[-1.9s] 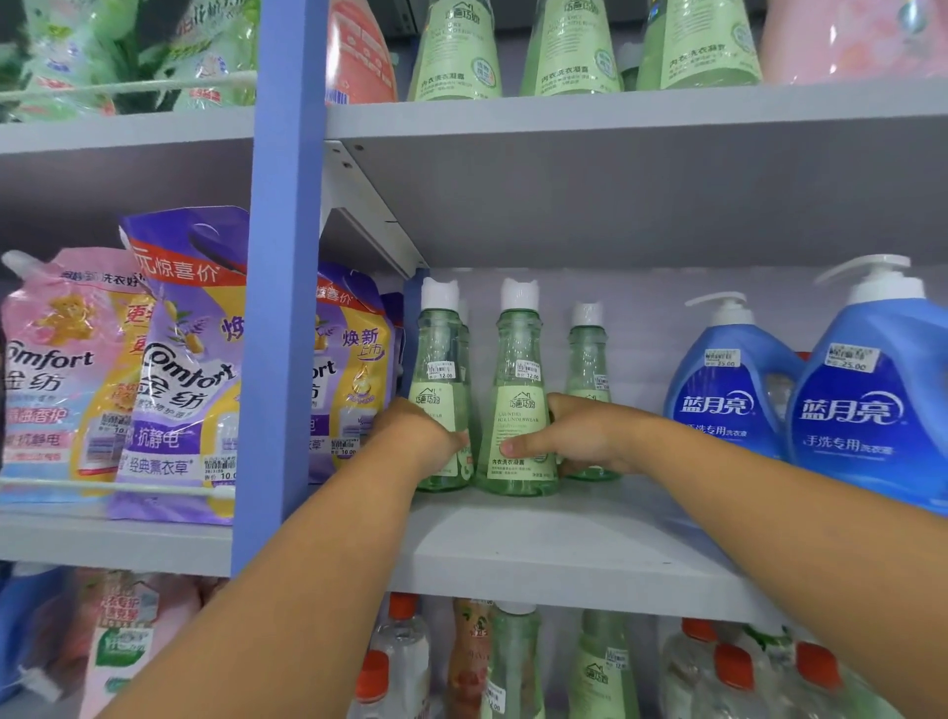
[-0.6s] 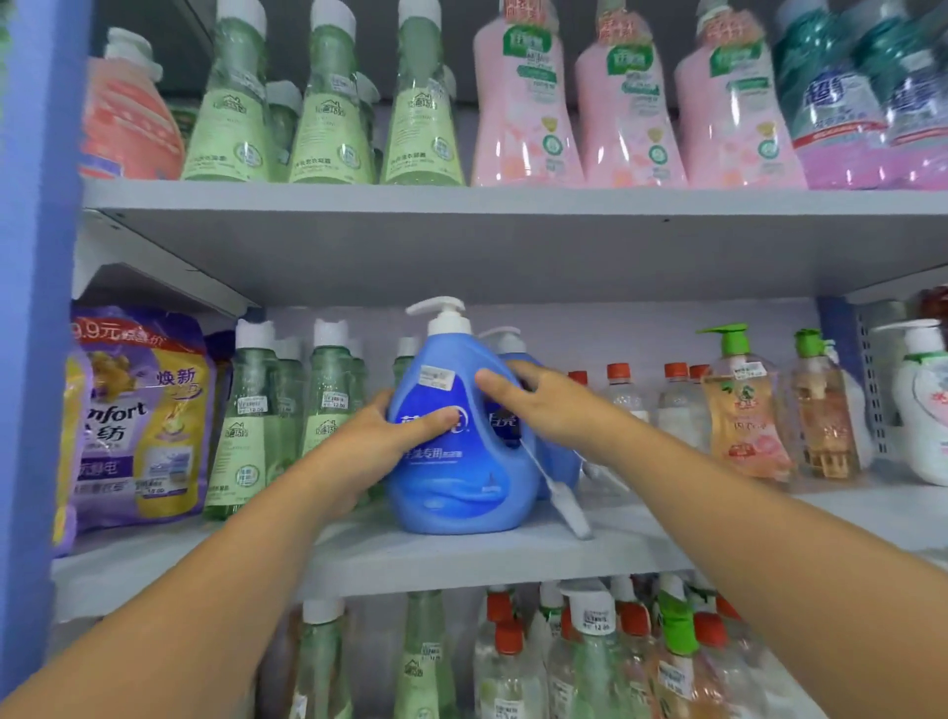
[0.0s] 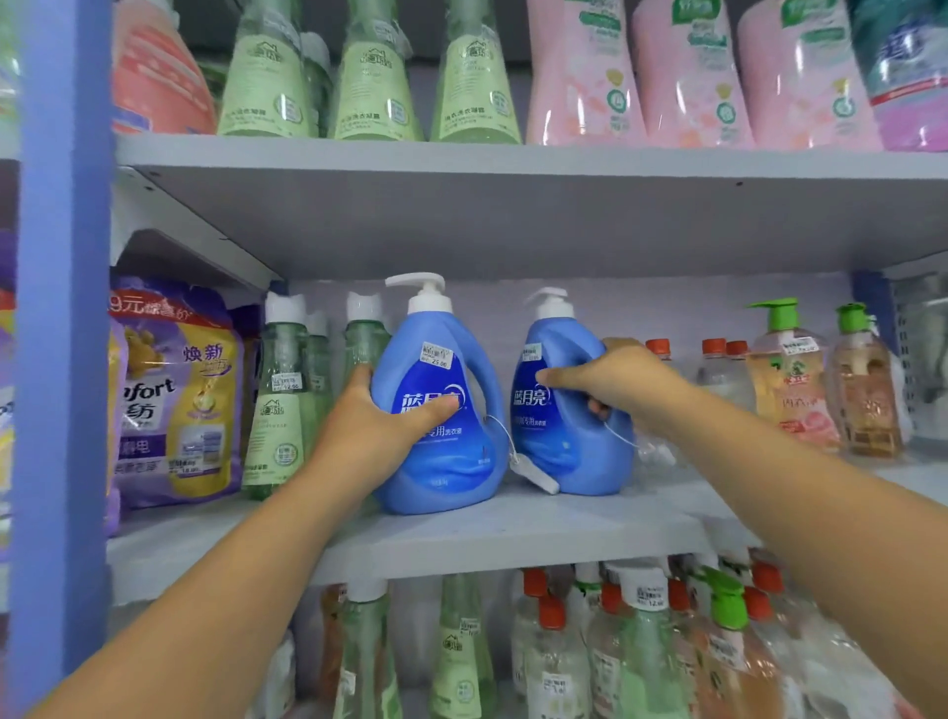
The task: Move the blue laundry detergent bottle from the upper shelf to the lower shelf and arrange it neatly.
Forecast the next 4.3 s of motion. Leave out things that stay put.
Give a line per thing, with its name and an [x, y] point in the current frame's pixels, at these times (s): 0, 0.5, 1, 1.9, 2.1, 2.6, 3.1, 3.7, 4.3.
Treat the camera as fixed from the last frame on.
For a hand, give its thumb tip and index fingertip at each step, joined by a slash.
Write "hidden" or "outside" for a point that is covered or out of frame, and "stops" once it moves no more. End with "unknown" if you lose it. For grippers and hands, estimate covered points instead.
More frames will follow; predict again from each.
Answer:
blue pump detergent bottle: [437, 412] [403, 408] outside outside outside outside outside stops
blue pump detergent bottle: [570, 408] [608, 408] outside outside outside outside outside stops
left hand: [459, 398]/[408, 380] [414, 395]/[368, 378] unknown
right hand: [538, 375]/[577, 377] [554, 363]/[607, 371] outside outside outside outside outside outside outside

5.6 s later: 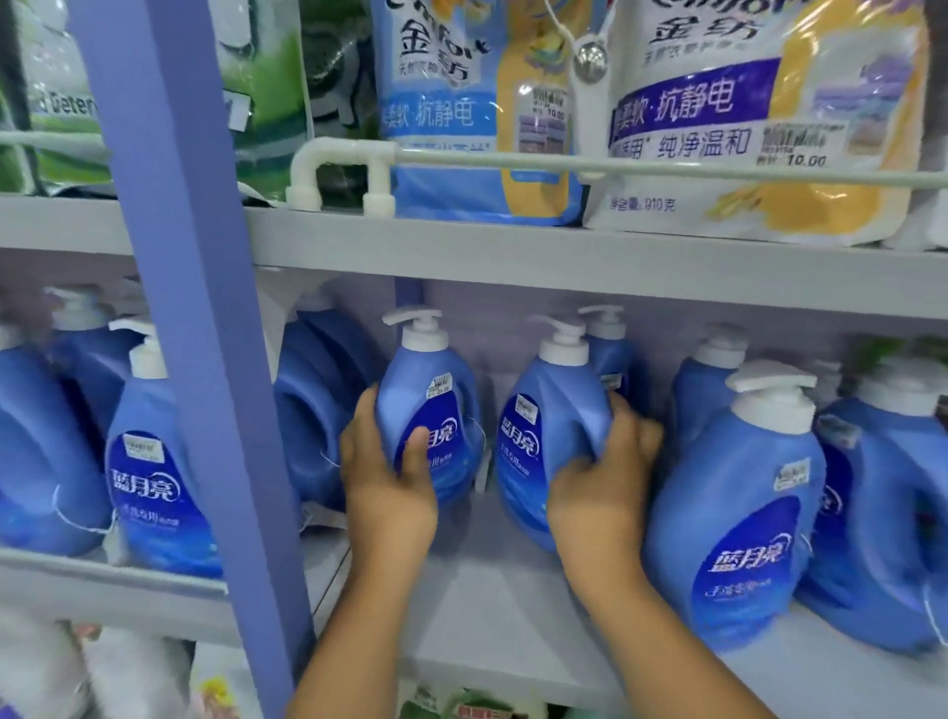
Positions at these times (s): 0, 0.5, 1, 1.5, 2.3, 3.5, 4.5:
blue pump detergent bottle: [736, 519] [736, 519] [736, 519] [736, 519] [649, 506] [513, 403] [513, 403]
blue pump detergent bottle: [551, 440] [552, 442] [513, 413] [478, 393] [511, 367] stops
blue pump detergent bottle: [430, 415] [468, 382] [508, 342] stops
blue pump detergent bottle: [704, 393] [704, 393] [704, 393] [704, 393] [720, 407] [682, 507] [463, 507]
blue pump detergent bottle: [613, 368] [613, 368] [613, 368] [613, 368] [613, 368] [613, 368] [586, 397]
left hand: [416, 424]/[379, 386] [450, 386]/[438, 352] [432, 388]/[438, 402] [506, 413]/[428, 360] [676, 549]/[632, 462] [548, 506]/[529, 459] [440, 539]/[428, 480]
right hand: [586, 457]/[598, 399] [593, 475]/[604, 442] [548, 449]/[574, 416] [520, 454]/[541, 416] [734, 459]/[738, 410] [674, 459]/[697, 405] [557, 406]/[626, 327]

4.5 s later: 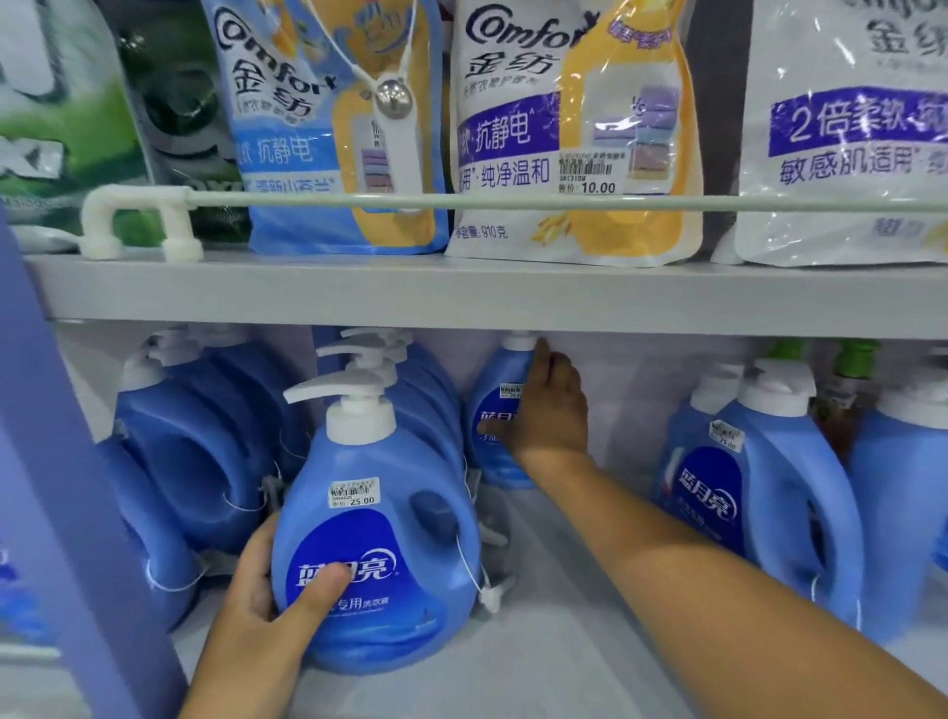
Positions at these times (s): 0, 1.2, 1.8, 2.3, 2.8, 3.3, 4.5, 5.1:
blue pump detergent bottle: [896, 504] [896, 504] [896, 504] [896, 504] [827, 524] [559, 513] [516, 402] [516, 402]
blue pump detergent bottle: outside outside outside outside outside outside [568, 530] [545, 518]
blue pump detergent bottle: [763, 497] [639, 481] [525, 436] [509, 395] stops
blue pump detergent bottle: [375, 541] [360, 512] [370, 512] [369, 524] [369, 524] [369, 524] [369, 524] [359, 522]
left hand: [341, 579]/[323, 518] [345, 537]/[296, 482] [404, 539]/[299, 440] [799, 554]/[764, 510] [899, 548]/[829, 460] [637, 553]/[556, 472] [316, 481]/[306, 448] [373, 562]/[291, 477]
right hand: [483, 425]/[545, 342] [671, 453]/[669, 393] [502, 455]/[562, 373] outside [943, 430]/outside outside/[941, 471] [557, 592]/[626, 428] [528, 622]/[620, 465]

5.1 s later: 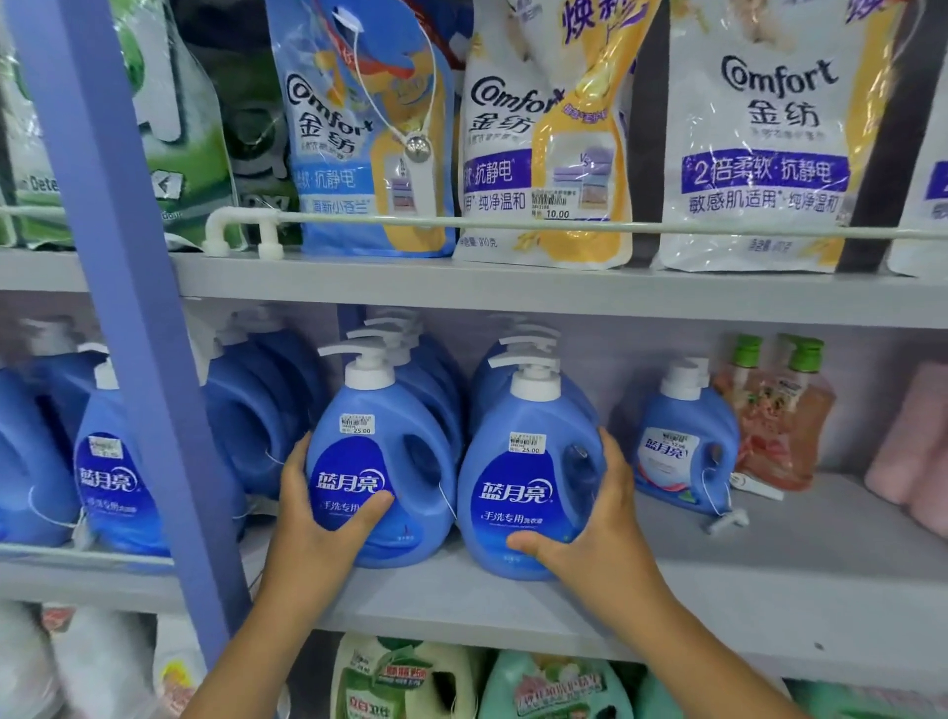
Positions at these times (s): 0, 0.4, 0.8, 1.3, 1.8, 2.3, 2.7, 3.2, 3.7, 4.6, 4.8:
small blue capped detergent bottle: [684, 442] [684, 442] [684, 442] [684, 442] [684, 442] [684, 442] [684, 442] [684, 442] [684, 442] [720, 466] [750, 495]
left hand: [390, 499]/[326, 433] [296, 429]/[337, 433] [298, 437]/[335, 459] [297, 436]/[334, 453] [296, 440]/[334, 450] [293, 437]/[332, 444] [335, 450]/[330, 429] [375, 473]/[322, 423] [622, 513]/[627, 489] [733, 469]/[645, 436] [751, 506]/[719, 467]
right hand: [510, 549]/[590, 432] [607, 382]/[574, 408] [583, 401]/[552, 420] [577, 373]/[541, 393] [573, 345]/[535, 375] [616, 390]/[592, 403] [514, 539]/[569, 436] [494, 538]/[574, 436] [715, 420]/[731, 413] [753, 478]/[743, 478] [807, 460]/[781, 450]

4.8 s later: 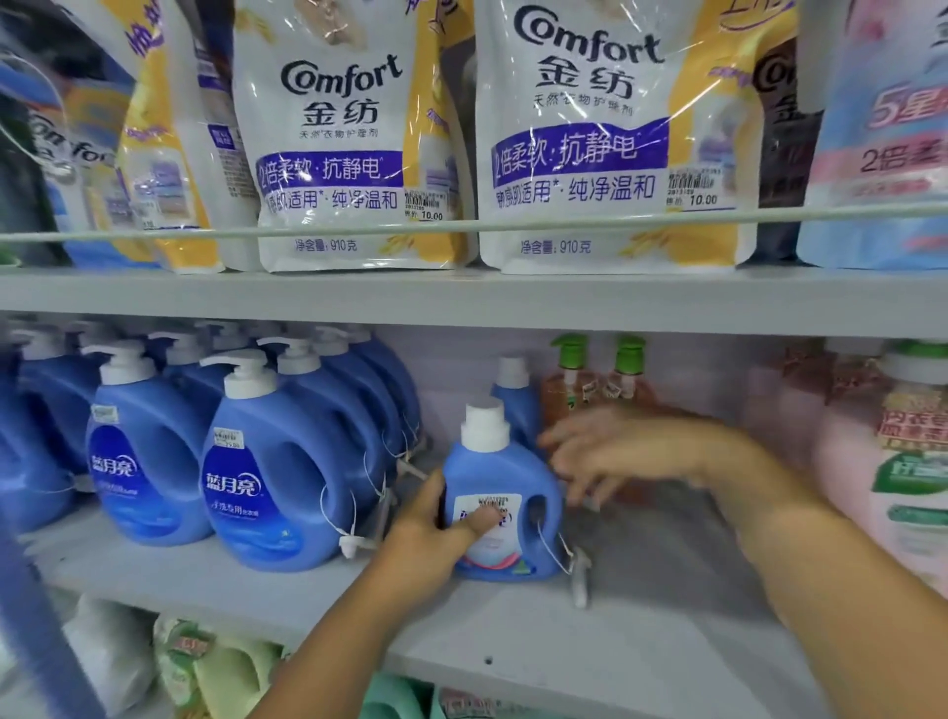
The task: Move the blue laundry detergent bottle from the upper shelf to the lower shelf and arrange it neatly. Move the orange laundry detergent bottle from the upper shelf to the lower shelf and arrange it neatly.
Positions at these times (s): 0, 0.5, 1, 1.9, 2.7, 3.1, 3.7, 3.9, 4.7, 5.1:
small blue capped detergent bottle: [501, 501] [500, 507] [481, 514] [484, 512] [487, 499] stops
small blue capped detergent bottle: [517, 403] [516, 413] [506, 416] [529, 453] [514, 444] stops
orange bottle with green pump: [627, 393] [627, 393] [627, 393] [627, 393] [627, 393] [627, 393] [634, 448] [656, 516] [556, 560] [546, 551]
orange bottle with green pump: [569, 393] [569, 393] [569, 393] [569, 393] [569, 393] [569, 393] [569, 393] [569, 393] [568, 393] [603, 433]
left hand: [496, 512]/[481, 470] [491, 526]/[481, 485] [482, 532]/[470, 483] [486, 539]/[463, 502] [481, 543]/[473, 477] [482, 538]/[473, 477] [461, 522]/[435, 477] [593, 600]/[562, 523] [578, 611]/[558, 531] [567, 604]/[545, 528]
right hand: [554, 467]/[539, 455] [477, 364]/[508, 351] [522, 388]/[495, 390] [474, 393]/[503, 398] [487, 550]/[538, 438] [481, 548]/[529, 437] [612, 428]/[622, 426] [656, 523]/[653, 465] [548, 399]/[575, 398] [563, 421]/[599, 426]

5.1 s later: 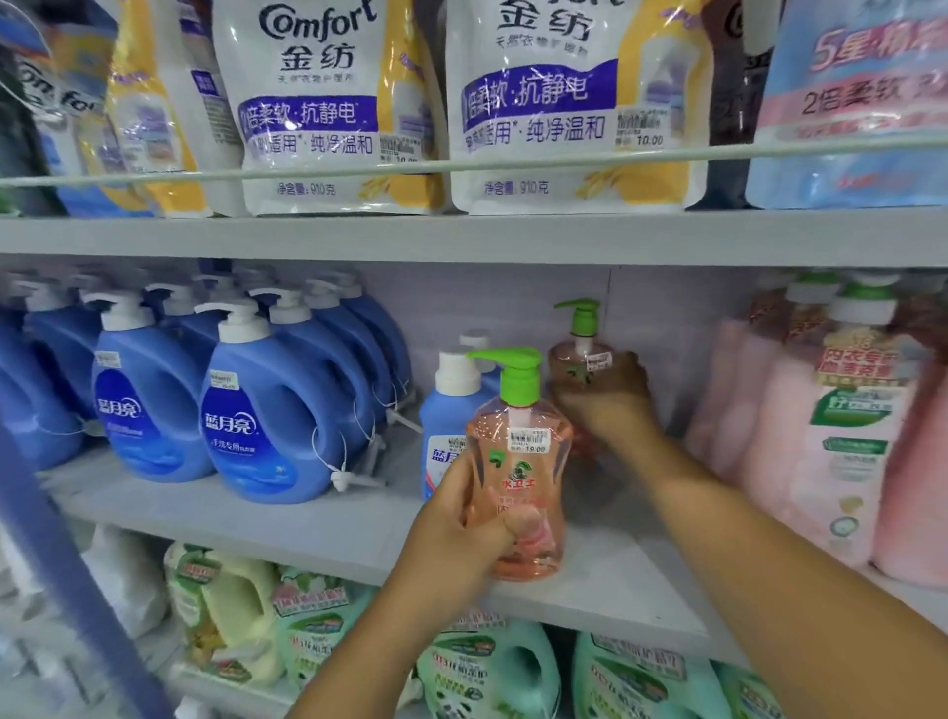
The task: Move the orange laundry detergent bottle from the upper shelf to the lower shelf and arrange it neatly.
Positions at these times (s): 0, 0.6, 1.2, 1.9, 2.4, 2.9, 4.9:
orange bottle with green pump: [517, 482] [501, 540] outside hidden outside outside hidden
orange bottle with green pump: [582, 385] [667, 513] outside hidden outside outside hidden
left hand: [533, 525]/[517, 462] [533, 559]/[518, 511] outside/[910, 674] outside outside outside unknown
right hand: [543, 372]/[580, 379] [645, 531]/[678, 495] outside unknown

